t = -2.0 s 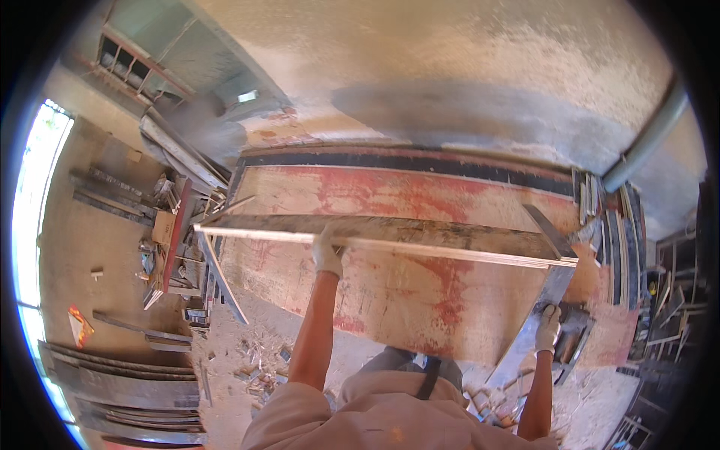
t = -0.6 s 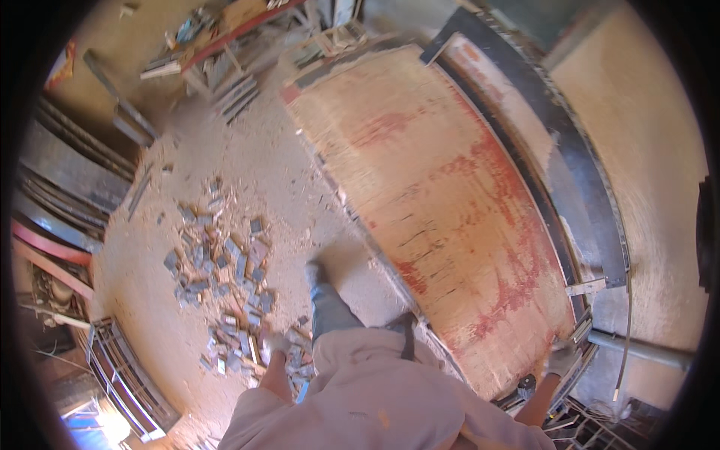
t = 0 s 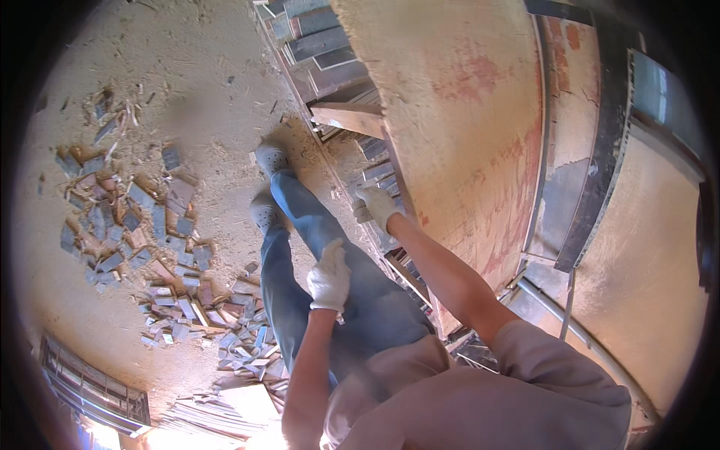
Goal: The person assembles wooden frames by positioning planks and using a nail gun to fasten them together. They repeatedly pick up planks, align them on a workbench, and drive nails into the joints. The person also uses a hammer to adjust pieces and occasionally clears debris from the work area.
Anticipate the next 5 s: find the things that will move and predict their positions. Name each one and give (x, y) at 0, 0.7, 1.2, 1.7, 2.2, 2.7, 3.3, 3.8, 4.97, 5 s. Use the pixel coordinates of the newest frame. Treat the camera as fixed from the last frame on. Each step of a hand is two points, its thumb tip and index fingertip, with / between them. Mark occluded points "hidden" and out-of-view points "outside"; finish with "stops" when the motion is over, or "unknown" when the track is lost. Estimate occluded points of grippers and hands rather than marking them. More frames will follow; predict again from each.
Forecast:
long dark plywood frame with side arms: (608, 141) (608, 141) (608, 141) (608, 141) (608, 141) (608, 141) (608, 141) (608, 141) (578, 329) (577, 329)
L-shaped dark plywood leg: hidden hidden hidden outside hidden (510, 176) (465, 432) (473, 407) (493, 347) (494, 347)
left hand: (339, 250)/(339, 243) (128, 131)/(133, 127) unknown
right hand: (359, 191)/(356, 203) (239, 27)/(244, 45) outside outside unknown

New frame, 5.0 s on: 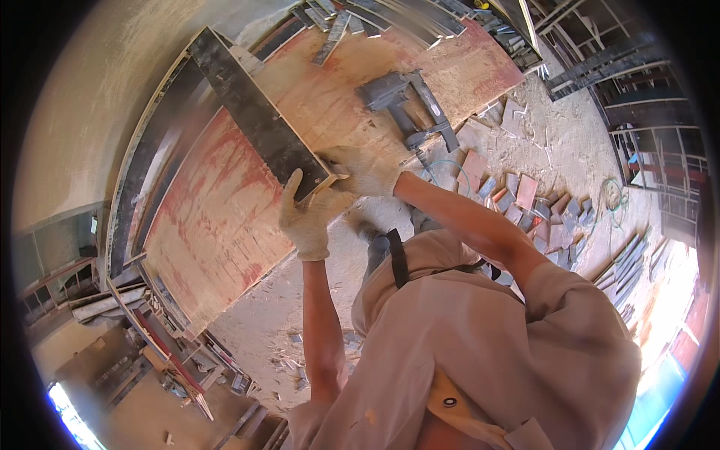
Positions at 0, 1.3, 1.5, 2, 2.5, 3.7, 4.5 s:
long dark plywood frame with side arms: (141, 148) (164, 127) (164, 127) (166, 119) (164, 119) (120, 199) (124, 213)
black pneumatic nail gun: (405, 105) (405, 105) (405, 105) (405, 105) (403, 102) (380, 165) (360, 171)
left hand: (323, 189)/(301, 171) (312, 195)/(290, 180) (311, 196)/(289, 181) (314, 202)/(290, 188) (319, 202)/(300, 187) (329, 184)/(315, 168) (327, 186)/(314, 167)
right hand: (329, 189)/(315, 153) (322, 194)/(307, 159) (322, 196)/(306, 159) (365, 153)/(365, 125) (395, 117)/(419, 97) (382, 220)/(380, 203) (363, 228)/(366, 216)

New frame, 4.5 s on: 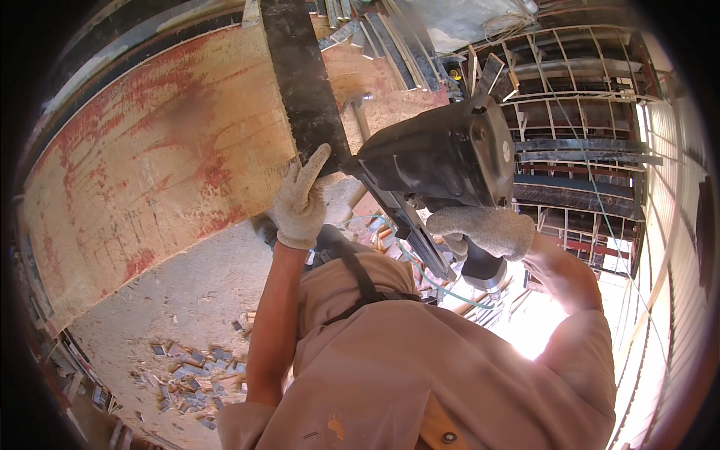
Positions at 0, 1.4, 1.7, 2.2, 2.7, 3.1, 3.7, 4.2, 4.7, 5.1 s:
long dark plywood frame with side arms: (101, 45) (322, 136) (314, 140) (265, 1) (256, 3) hidden hidden (115, 16) (105, 34) (106, 43)
black pneumatic nail gun: (439, 178) (381, 51) (394, 57) (385, 55) (387, 56) outside outside outside outside outside
left hand: (320, 175)/(322, 150) (285, 184)/(293, 145) (279, 181)/(276, 154) (282, 178)/(278, 153) (283, 184)/(279, 159) (206, 166)/(216, 165) outside outside/(259, 6) outside/(256, 8) outside/(256, 8)
right hand: (430, 225)/(420, 216) (424, 73)/(436, 66) (426, 79)/(449, 72) (426, 84)/(412, 85) (439, 84)/(430, 82) (420, 9)/(435, 13) outside outside outside outside

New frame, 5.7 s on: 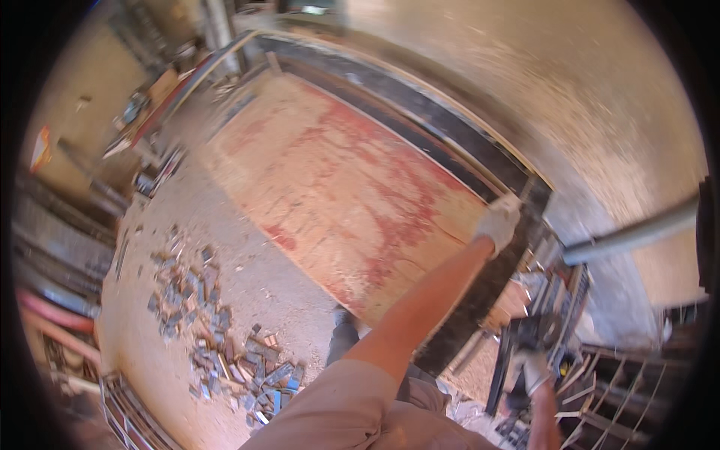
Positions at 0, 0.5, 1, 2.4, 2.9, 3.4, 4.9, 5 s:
long dark plywood frame with side arms: (411, 101) (411, 88) (411, 88) (297, 61) (288, 55) (282, 52) (228, 90) (224, 98)
black pneumatic nail gun: (526, 354) (388, 350) (307, 193) (240, 155) (240, 155) (240, 155) (278, 181) (272, 179)
L-shaped dark plywood leg: (233, 115) (233, 115) (233, 115) (164, 128) (170, 128) (173, 123) hidden hidden
left hand: (508, 215)/(499, 215) (247, 303)/(251, 306) (190, 173)/(186, 171) (167, 142)/(174, 123) (174, 130)/(184, 112) (172, 129)/(183, 112) (165, 130)/(172, 116) (164, 130)/(172, 115)
right hand: (513, 357)/(514, 356) (383, 343)/(381, 350) (308, 199)/(321, 190) (182, 126)/(183, 132) (176, 124)/(179, 129) (178, 127)/(180, 133) (275, 192)/(297, 188) (272, 187)/(290, 184)

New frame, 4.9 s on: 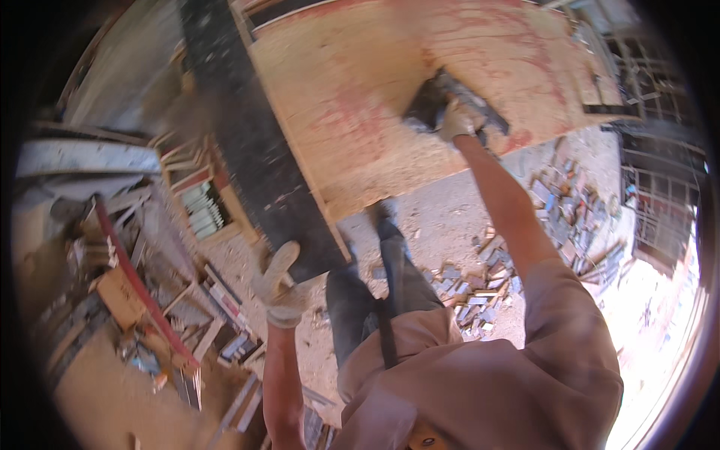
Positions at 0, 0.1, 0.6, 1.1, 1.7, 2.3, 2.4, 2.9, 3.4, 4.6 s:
long dark plywood frame with side arms: (242, 112) (249, 131) (279, 101) (304, 92) (316, 97) outside outside outside outside outside
black pneumatic nail gun: (450, 107) (447, 112) (473, 286) (428, 325) (395, 349) (419, 318) (430, 298) (428, 260) (437, 277) hidden
L-shaped dark plywood leg: hidden hidden (300, 227) (314, 224) (315, 228) (327, 214) (332, 209) (334, 207) (335, 205) hidden
left hand: (323, 272)/(293, 244) (327, 274)/(296, 244) (335, 256)/(309, 223) (333, 251)/(310, 221) (331, 253)/(312, 224) (328, 230)/(298, 198) (328, 224)/(310, 197) (345, 233)/(319, 199) (347, 236)/(321, 194) (218, 19)/(231, 35)
right hand: (439, 124)/(454, 96) (433, 124)/(444, 102) (476, 307)/(469, 309) (446, 365)/(434, 344) (430, 401)/(410, 351) (448, 351)/(427, 320) (457, 332)/(439, 299) (473, 317)/(459, 268) (473, 324)/(462, 290) outside

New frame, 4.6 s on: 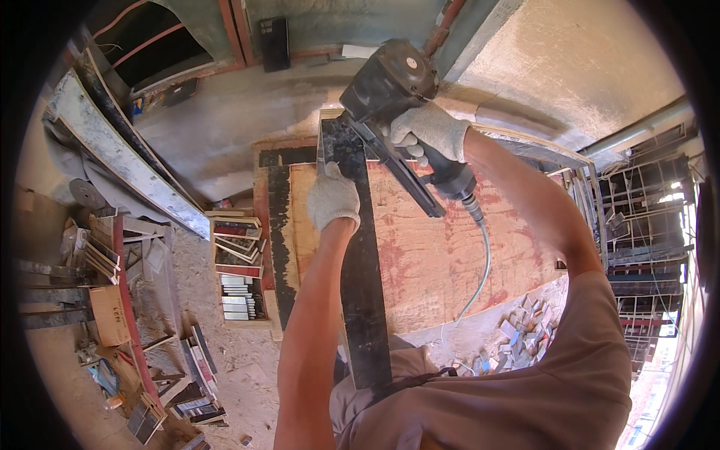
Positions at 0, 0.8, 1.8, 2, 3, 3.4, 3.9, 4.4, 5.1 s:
long dark plywood frame with side arms: (495, 144) (494, 140) (463, 117) (479, 118) (535, 150) (535, 150) (535, 150) (537, 150) (561, 281)
black pneumatic nail gun: (403, 118) (405, 132) (466, 400) (449, 427) (554, 341) (586, 257) (584, 231) (595, 238) (595, 238)
L-shaped dark plywood leg: (578, 259) (578, 259) (578, 259) (578, 259) (578, 259) (578, 259) (578, 259) (578, 259) (580, 186)
L-shaped dark plywood leg: hidden hidden hidden (352, 338) (352, 338) (352, 338) (352, 338) (352, 338) (579, 196)
left hand: (334, 165)/(332, 179) (331, 170)/(326, 177) (276, 151)/(270, 148) (280, 142)/(281, 134) (648, 326)/(652, 320) (621, 261)/(621, 257) (536, 207)/(517, 210) (477, 113)/(466, 116) (516, 315)/(502, 292)
right hand: (393, 133)/(397, 135) (405, 160)/(404, 162) (432, 394)/(431, 400) (416, 423)/(413, 428) (525, 357)/(522, 357) (566, 268)/(566, 267) (558, 235)/(569, 229) (577, 279)/(580, 274) (589, 273)/(580, 266)

